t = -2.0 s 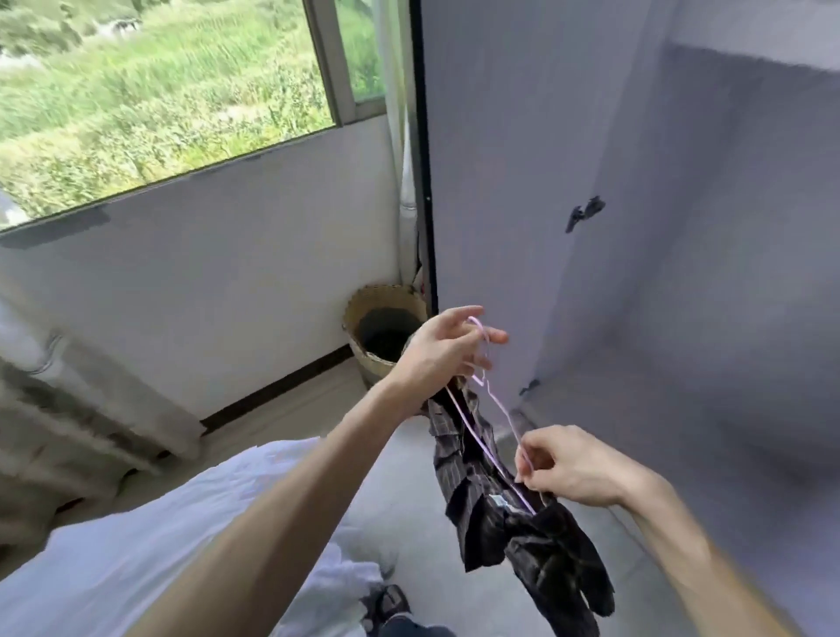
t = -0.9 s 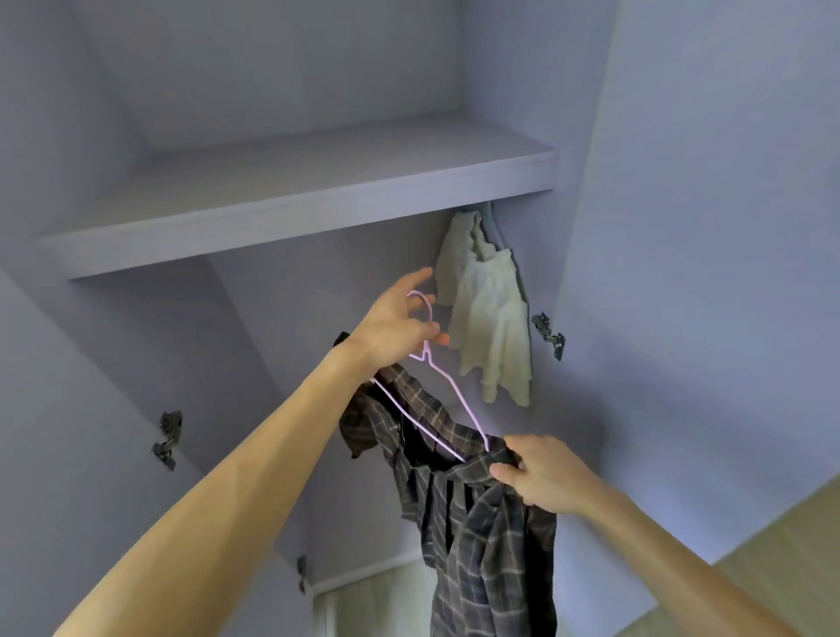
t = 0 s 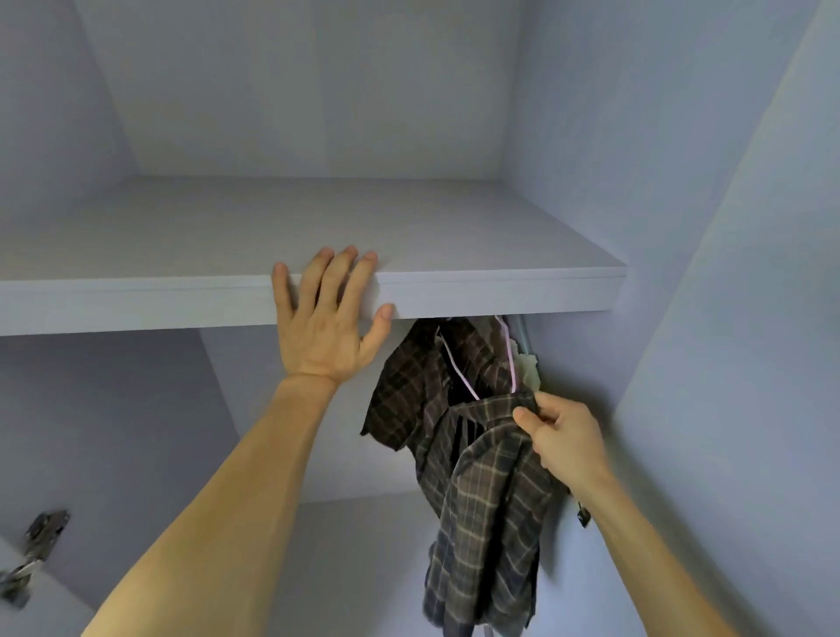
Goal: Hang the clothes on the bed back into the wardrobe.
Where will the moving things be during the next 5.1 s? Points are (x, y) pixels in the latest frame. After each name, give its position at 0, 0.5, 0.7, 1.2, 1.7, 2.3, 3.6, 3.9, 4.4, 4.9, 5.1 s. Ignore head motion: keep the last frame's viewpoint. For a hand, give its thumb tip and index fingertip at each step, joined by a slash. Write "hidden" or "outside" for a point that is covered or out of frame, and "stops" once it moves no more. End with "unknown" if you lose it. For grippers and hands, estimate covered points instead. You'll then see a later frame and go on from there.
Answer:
dark plaid skirt on pink hanger: (479, 460) (460, 444) (476, 447) (485, 439) (492, 480) stops
left hand: (382, 299)/(359, 254) (381, 296)/(359, 250) (381, 297)/(359, 251) (378, 301)/(358, 253) outside unknown
right hand: (518, 411)/(516, 419) (493, 384)/(488, 376) (517, 384)/(512, 375) (517, 405)/(522, 377) outside/(254, 632) unknown

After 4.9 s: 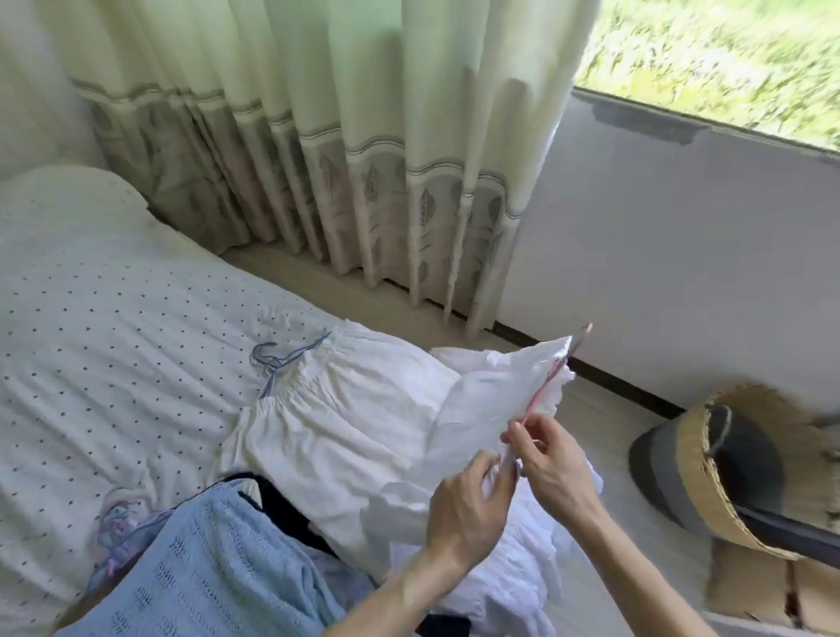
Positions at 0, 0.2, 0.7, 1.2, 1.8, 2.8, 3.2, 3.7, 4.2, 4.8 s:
white blouse on coral hanger: (486, 473) (568, 498) outside outside hidden hidden hidden hidden hidden hidden
left hand: (517, 460)/(495, 489) (643, 521)/(630, 536) unknown
right hand: (513, 422)/(510, 434) (680, 516)/(668, 524) unknown

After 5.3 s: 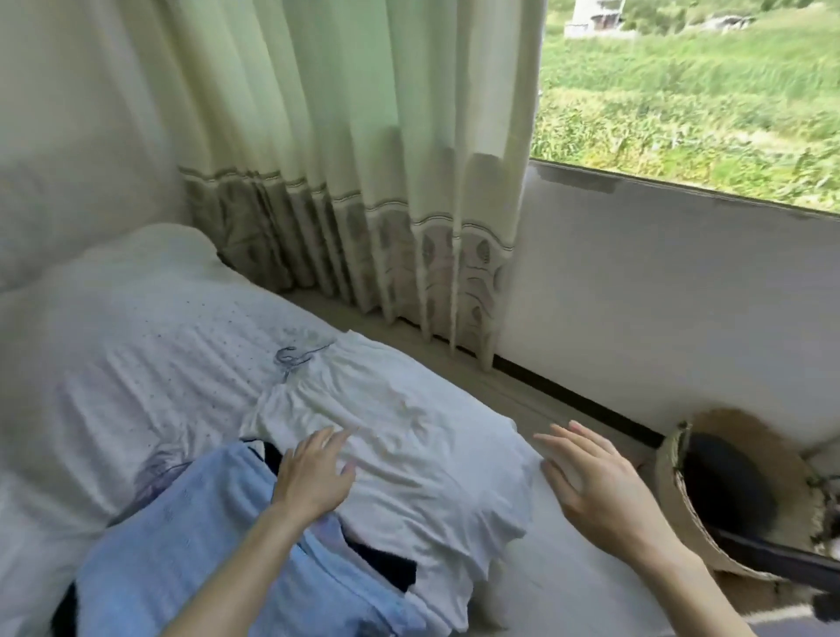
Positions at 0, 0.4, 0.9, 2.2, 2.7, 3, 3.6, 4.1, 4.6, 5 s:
white shorts on blue hanger: (400, 453) (400, 453) (400, 453) (385, 400) (468, 469) outside outside hidden hidden hidden
left hand: (351, 458)/(348, 423) (313, 486)/(306, 456) (284, 431)/(279, 420) (378, 377)/(377, 378) (546, 395)/(556, 360) outside/(808, 590) unknown
right hand: (545, 460)/(535, 433) (465, 457)/(457, 435) (389, 413)/(388, 403) (370, 350)/(374, 361) (537, 479)/(535, 476) outside unknown

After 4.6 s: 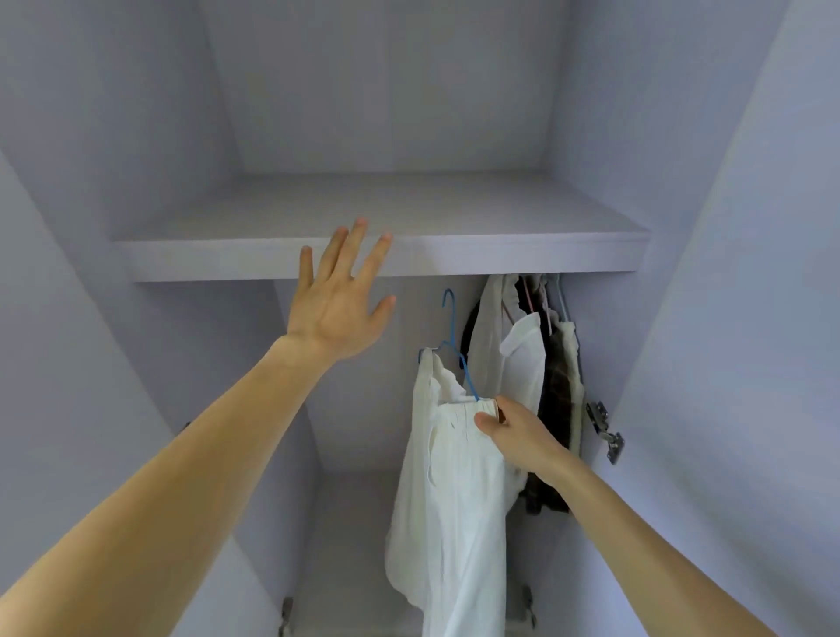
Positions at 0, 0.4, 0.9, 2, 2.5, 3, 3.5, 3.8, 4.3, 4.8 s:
white shorts on blue hanger: (453, 493) (467, 430) (482, 422) (490, 386) stops
left hand: (390, 292)/(381, 230) (395, 262)/(376, 220) (394, 260)/(375, 219) outside/(245, 603) unknown
right hand: (478, 413)/(484, 425) (490, 329)/(495, 338) (505, 323)/(513, 319) (376, 534)/(365, 511) outside unknown

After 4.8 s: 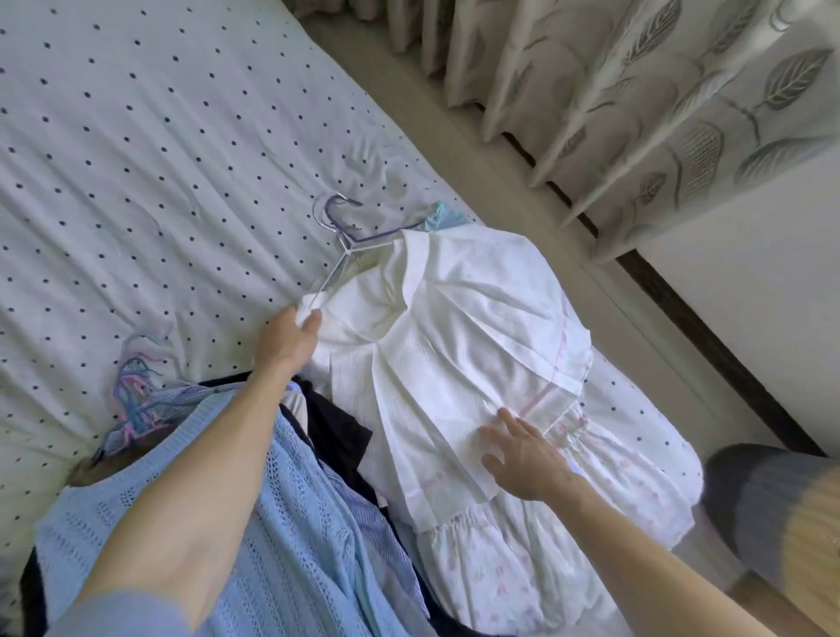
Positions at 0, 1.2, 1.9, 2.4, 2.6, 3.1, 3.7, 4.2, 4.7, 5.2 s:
white pleated skirt on white hanger: (446, 355) outside hidden hidden hidden hidden hidden hidden hidden hidden
left hand: (315, 311)/(303, 319) outside unknown
right hand: (485, 454)/(479, 427) outside unknown

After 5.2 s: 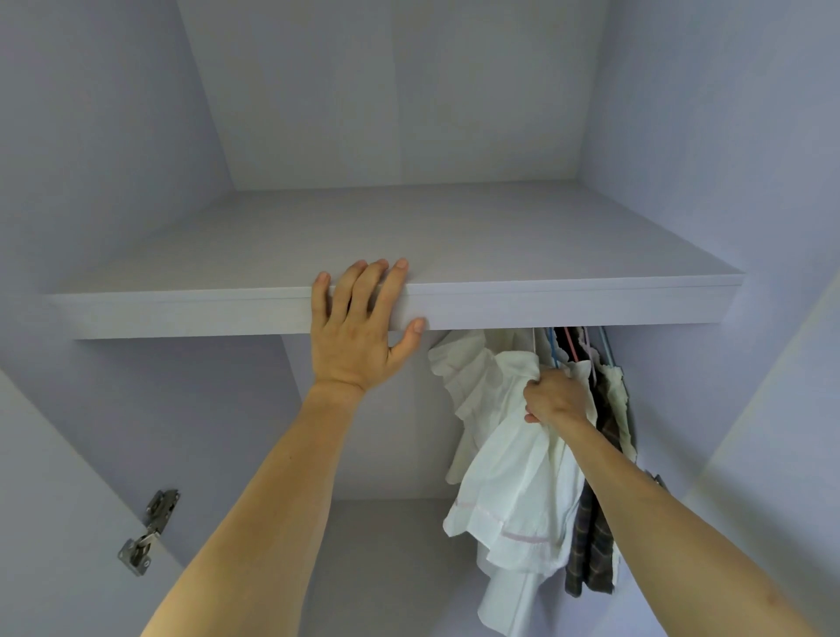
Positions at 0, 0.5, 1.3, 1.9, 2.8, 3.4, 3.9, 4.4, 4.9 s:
white pleated skirt on white hanger: (505, 453) (508, 462) outside hidden hidden hidden hidden hidden hidden
right hand: (540, 383)/(530, 391) (528, 429)/(531, 416) outside unknown

